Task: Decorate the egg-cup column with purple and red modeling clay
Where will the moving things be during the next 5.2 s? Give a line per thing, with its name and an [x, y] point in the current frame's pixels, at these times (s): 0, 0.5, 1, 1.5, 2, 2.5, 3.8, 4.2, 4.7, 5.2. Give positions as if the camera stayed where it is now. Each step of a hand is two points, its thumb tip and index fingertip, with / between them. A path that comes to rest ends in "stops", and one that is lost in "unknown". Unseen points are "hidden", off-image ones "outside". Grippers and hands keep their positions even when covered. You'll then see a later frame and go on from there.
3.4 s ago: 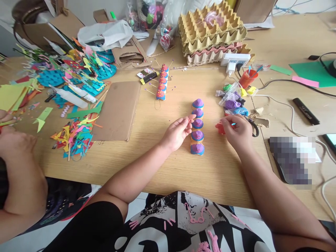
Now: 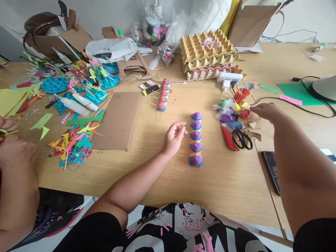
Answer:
small plastic bag of red clay: hidden [241, 116] [202, 144] [198, 149] [197, 146] [237, 106] [240, 110] stops
thin blue sculpting tool: hidden [254, 122] [213, 151] [206, 157] [221, 149] hidden [225, 146] [223, 141] [218, 141] [218, 143]
left hand: [186, 126]/[185, 124] [189, 128]/[189, 127] [199, 142]/[199, 140] [199, 144]/[198, 144] [194, 139]/[195, 141] [190, 130]/[189, 125] [191, 132]/[188, 125] [189, 131]/[190, 128] [190, 130]/[189, 126] [192, 132]/[193, 130]

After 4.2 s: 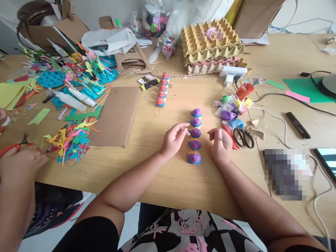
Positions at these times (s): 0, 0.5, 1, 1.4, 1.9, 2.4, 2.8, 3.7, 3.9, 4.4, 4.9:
thin blue sculpting tool: [223, 140] [219, 139] [218, 142] [221, 141] [228, 124] [212, 131] [214, 134] [215, 128] stops
left hand: [188, 129]/[189, 125] [189, 127]/[189, 123] [191, 129]/[193, 128] [189, 129]/[192, 127] [199, 120]/[197, 121] [201, 121]/[198, 125] [198, 119]/[197, 128] [203, 127]/[204, 125] [202, 127]/[205, 125] [202, 127]/[205, 124] [201, 127]/[203, 126]
right hand: [218, 129]/[208, 136] [216, 130]/[208, 135] [215, 132]/[208, 138] [215, 132]/[206, 139] [214, 118]/[212, 117] [198, 127]/[196, 121] [199, 126]/[198, 127] [204, 123]/[202, 129] [204, 124]/[203, 130] [203, 124]/[203, 129] [201, 125]/[200, 130]

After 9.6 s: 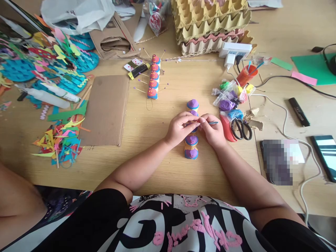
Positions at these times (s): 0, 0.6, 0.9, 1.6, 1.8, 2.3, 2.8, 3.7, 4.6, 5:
thin blue sculpting tool: [212, 123] [214, 122] [220, 118] [213, 116] stops
left hand: [200, 123]/[200, 119] [199, 122]/[199, 120] [198, 119]/[197, 119] [197, 119]/[198, 118] [198, 121]/[199, 119] [198, 121]/[198, 120] [192, 115]/[194, 110] [187, 111]/[188, 108] [189, 113]/[190, 109] [191, 114]/[192, 111]
right hand: [200, 118]/[199, 125] [198, 118]/[198, 123] [205, 113]/[206, 118] [201, 118]/[199, 120] [199, 120]/[198, 121] [199, 119]/[200, 121] [204, 114]/[205, 120] [202, 116]/[201, 122] [204, 113]/[200, 124] [204, 113]/[199, 123]

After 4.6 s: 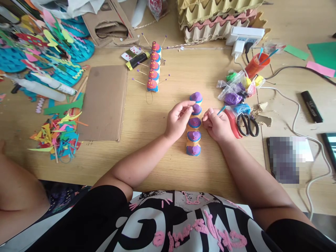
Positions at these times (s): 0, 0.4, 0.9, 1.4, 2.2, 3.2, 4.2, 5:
thin blue sculpting tool: [221, 111] [220, 110] [214, 112] [216, 112] stops
left hand: [193, 107]/[194, 103] [194, 108]/[196, 105] [202, 114]/[201, 115] [199, 112]/[200, 112] [200, 114]/[201, 112] [200, 113]/[202, 113] [200, 112]/[200, 112] [196, 110]/[200, 110]
right hand: [209, 107]/[204, 119] [209, 107]/[202, 118] [206, 110]/[207, 123] [201, 113]/[201, 116] [208, 109]/[202, 120] [204, 112]/[201, 117] [206, 112]/[200, 117] [206, 110]/[200, 120]

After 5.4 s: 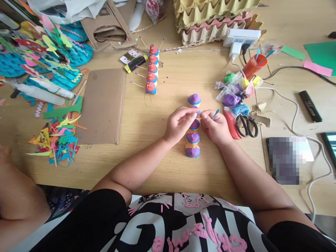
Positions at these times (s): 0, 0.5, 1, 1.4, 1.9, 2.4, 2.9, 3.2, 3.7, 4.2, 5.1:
right hand: [202, 113]/[198, 119] [204, 111]/[205, 124] [202, 114]/[198, 120] [201, 116]/[199, 120] [202, 116]/[201, 120] [201, 117]/[199, 121] stops

